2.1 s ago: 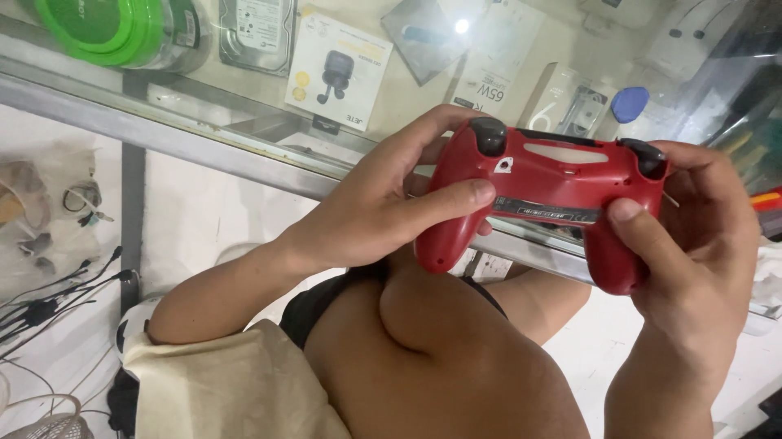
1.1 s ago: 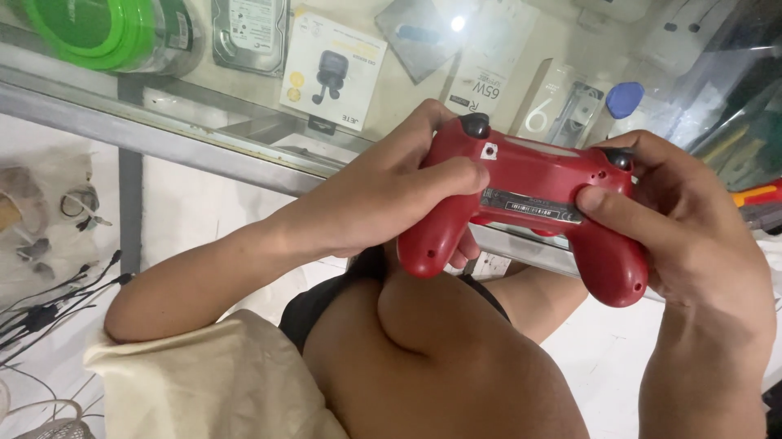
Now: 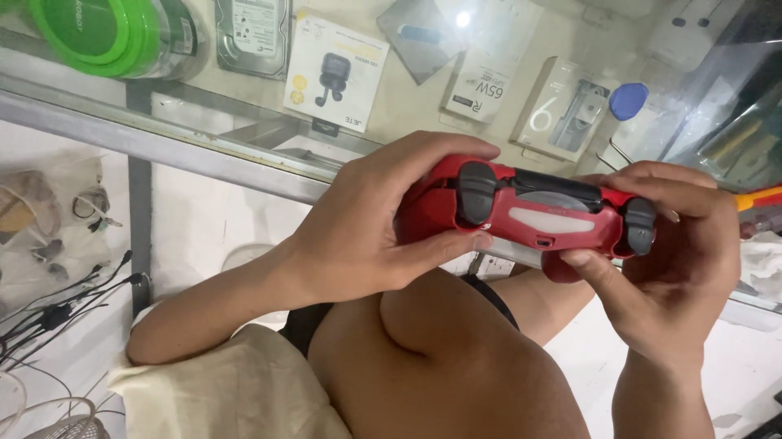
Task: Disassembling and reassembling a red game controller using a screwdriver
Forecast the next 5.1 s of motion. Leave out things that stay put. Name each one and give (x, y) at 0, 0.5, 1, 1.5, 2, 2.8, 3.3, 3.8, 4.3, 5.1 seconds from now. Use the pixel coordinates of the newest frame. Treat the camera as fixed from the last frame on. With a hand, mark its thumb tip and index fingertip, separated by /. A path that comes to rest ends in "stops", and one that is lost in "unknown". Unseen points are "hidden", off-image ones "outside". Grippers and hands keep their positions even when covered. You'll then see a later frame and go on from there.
red game controller: (538, 216) (536, 231) (536, 237) (533, 245) (523, 230) (521, 232) (517, 241) (515, 250) (515, 252) (515, 240)
left hand: (486, 237)/(493, 157) (477, 245)/(493, 174) (474, 251)/(492, 189) (467, 239)/(489, 205) (475, 244)/(484, 183) (492, 270)/(483, 182) (499, 266)/(484, 198) (498, 296)/(475, 206) (472, 256)/(478, 213) (491, 264)/(480, 192)
right hand: (567, 247)/(633, 189) (560, 266)/(620, 190) (559, 270)/(609, 206) (563, 277)/(601, 220) (552, 266)/(592, 199) (549, 269)/(581, 198) (547, 270)/(580, 225) (547, 276)/(580, 232) (549, 277)/(581, 237) (546, 271)/(599, 206)

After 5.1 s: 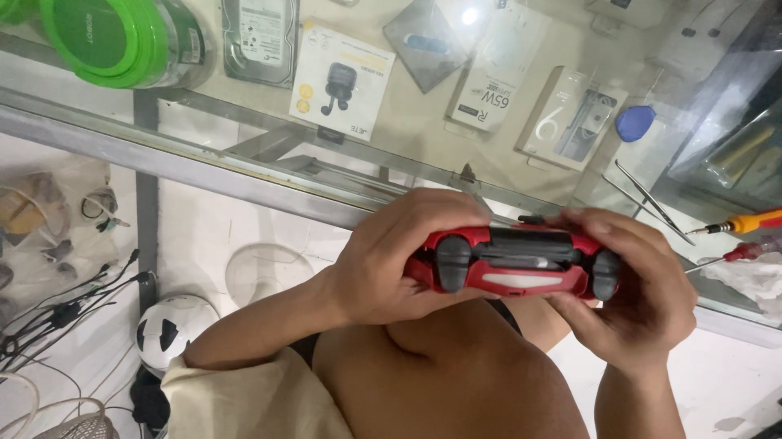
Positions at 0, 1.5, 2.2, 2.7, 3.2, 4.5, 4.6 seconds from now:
red game controller: (518, 263) (516, 232) (528, 232) (527, 232) (525, 224) outside outside
left hand: (494, 289)/(483, 219) (498, 271)/(470, 190) (493, 265)/(481, 190) (493, 259)/(482, 190) (474, 244)/(462, 180) unknown
right hand: (548, 292)/(602, 230) (527, 242)/(544, 218) (567, 258)/(605, 184) (565, 259)/(602, 190) (574, 237)/(597, 186) outside outside

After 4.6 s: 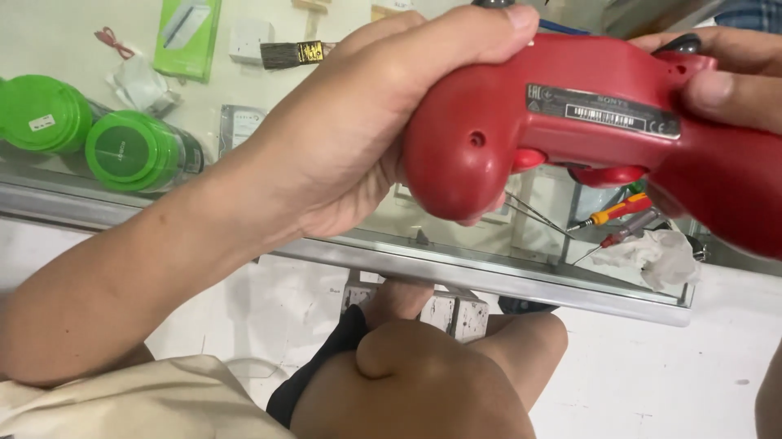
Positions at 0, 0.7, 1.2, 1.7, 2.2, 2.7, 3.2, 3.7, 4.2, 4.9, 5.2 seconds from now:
red game controller: (601, 107) (518, 162) (495, 195) (497, 195) (504, 198) (480, 197) (449, 202) (466, 202) (467, 226) (462, 206) (464, 210)
left hand: (525, 18)/(548, 82) (485, 214)/(484, 111) (497, 206)/(489, 201) (443, 175)/(470, 197) (488, 222)/(460, 121) (482, 226)/(487, 189) (472, 218)/(490, 163) (444, 244)/(457, 143) (461, 242)/(460, 193) (448, 209)/(451, 178) (453, 213)/(454, 177)
right hand: (685, 85)/(627, 55) (585, 184)/(578, 126) (542, 227)/(522, 178) (541, 223)/(524, 193) (546, 238)/(536, 223) (506, 240)/(540, 235) (466, 236)/(494, 202) (477, 245)/(502, 193) (475, 263)/(477, 210) (462, 238)/(467, 196) (464, 245)/(473, 197)

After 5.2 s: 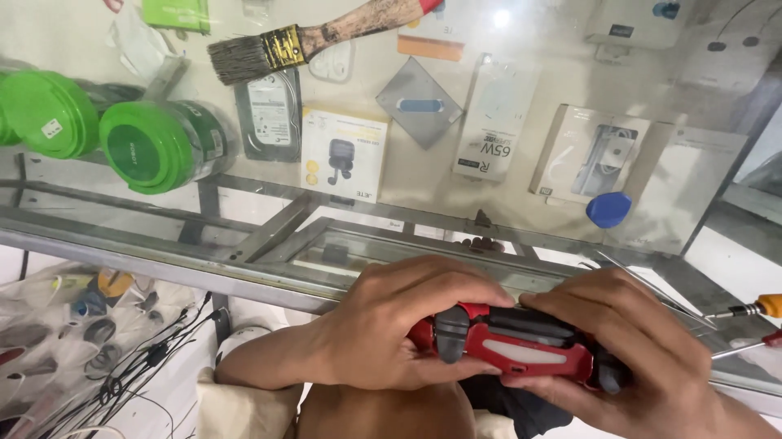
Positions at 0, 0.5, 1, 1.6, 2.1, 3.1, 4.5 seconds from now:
red game controller: (516, 343) (528, 348) (524, 347) (514, 331) (515, 328) (511, 308) (526, 307)
left hand: (494, 362)/(503, 300) (503, 380)/(507, 310) (502, 375)/(504, 305) (488, 400)/(501, 285) (474, 358)/(493, 279) (469, 327)/(492, 251) (499, 345)/(501, 252)
right hand: (512, 381)/(538, 302) (518, 390)/(552, 292) (530, 381)/(557, 299) (545, 366)/(564, 332) (537, 367)/(558, 330) (539, 349)/(564, 297) (549, 333)/(583, 290)

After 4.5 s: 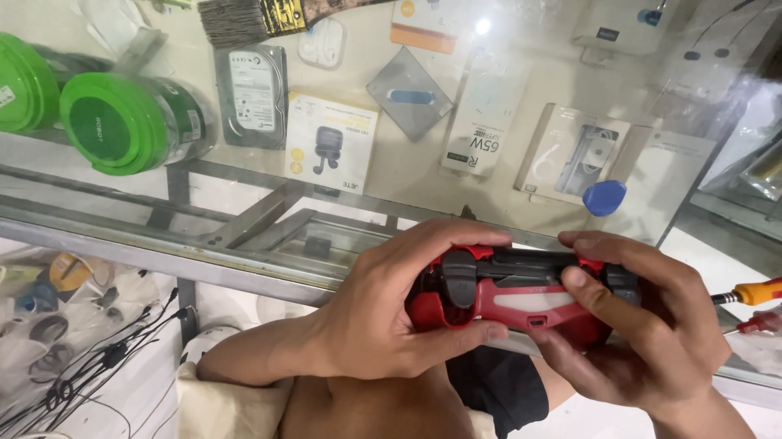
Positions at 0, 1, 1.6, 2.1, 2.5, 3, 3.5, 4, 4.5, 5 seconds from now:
red game controller: (523, 294) (530, 313) (527, 313) (520, 318) (520, 314) (515, 307) (519, 297) (515, 301) (522, 301) (527, 301)
left hand: (499, 331)/(502, 237) (504, 357)/(512, 267) (499, 339)/(513, 299) (498, 344)/(505, 281) (499, 291)/(484, 275) (491, 283)/(475, 277) (458, 342)/(485, 237) (446, 316)/(471, 241) (455, 319)/(469, 244) (487, 335)/(475, 246)
right hand: (542, 322)/(576, 278) (554, 351)/(581, 299) (554, 351)/(581, 302) (539, 354)/(558, 304) (537, 353)/(550, 303) (530, 340)/(546, 300) (561, 345)/(585, 293) (561, 353)/(576, 297) (560, 340)/(573, 291) (569, 341)/(594, 291)

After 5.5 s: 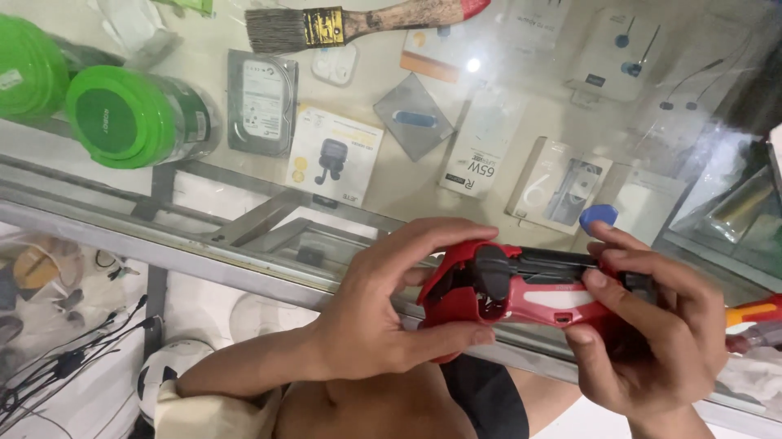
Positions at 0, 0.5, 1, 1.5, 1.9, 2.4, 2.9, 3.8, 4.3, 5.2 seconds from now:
red game controller: (538, 293) (537, 287) (556, 305) (558, 313) (556, 294) (601, 290) (708, 274) (647, 266) (597, 324) (576, 290)
left hand: (486, 334)/(489, 234) (489, 305)/(493, 238) (481, 304)/(505, 269) (475, 307)/(500, 275) (520, 303)/(500, 242) (574, 257)/(498, 224) outside/(742, 166) (649, 396)/(687, 186) outside/(602, 202) (582, 411)/(558, 332)
right hand: (581, 327)/(598, 277) (549, 315)/(582, 290) (573, 330)/(646, 256) (597, 341)/(644, 277) (599, 299)/(623, 248) (656, 255)/(620, 233) (750, 256)/(713, 278) (766, 306)/(769, 255) (657, 330)/(626, 256) (586, 340)/(605, 300)

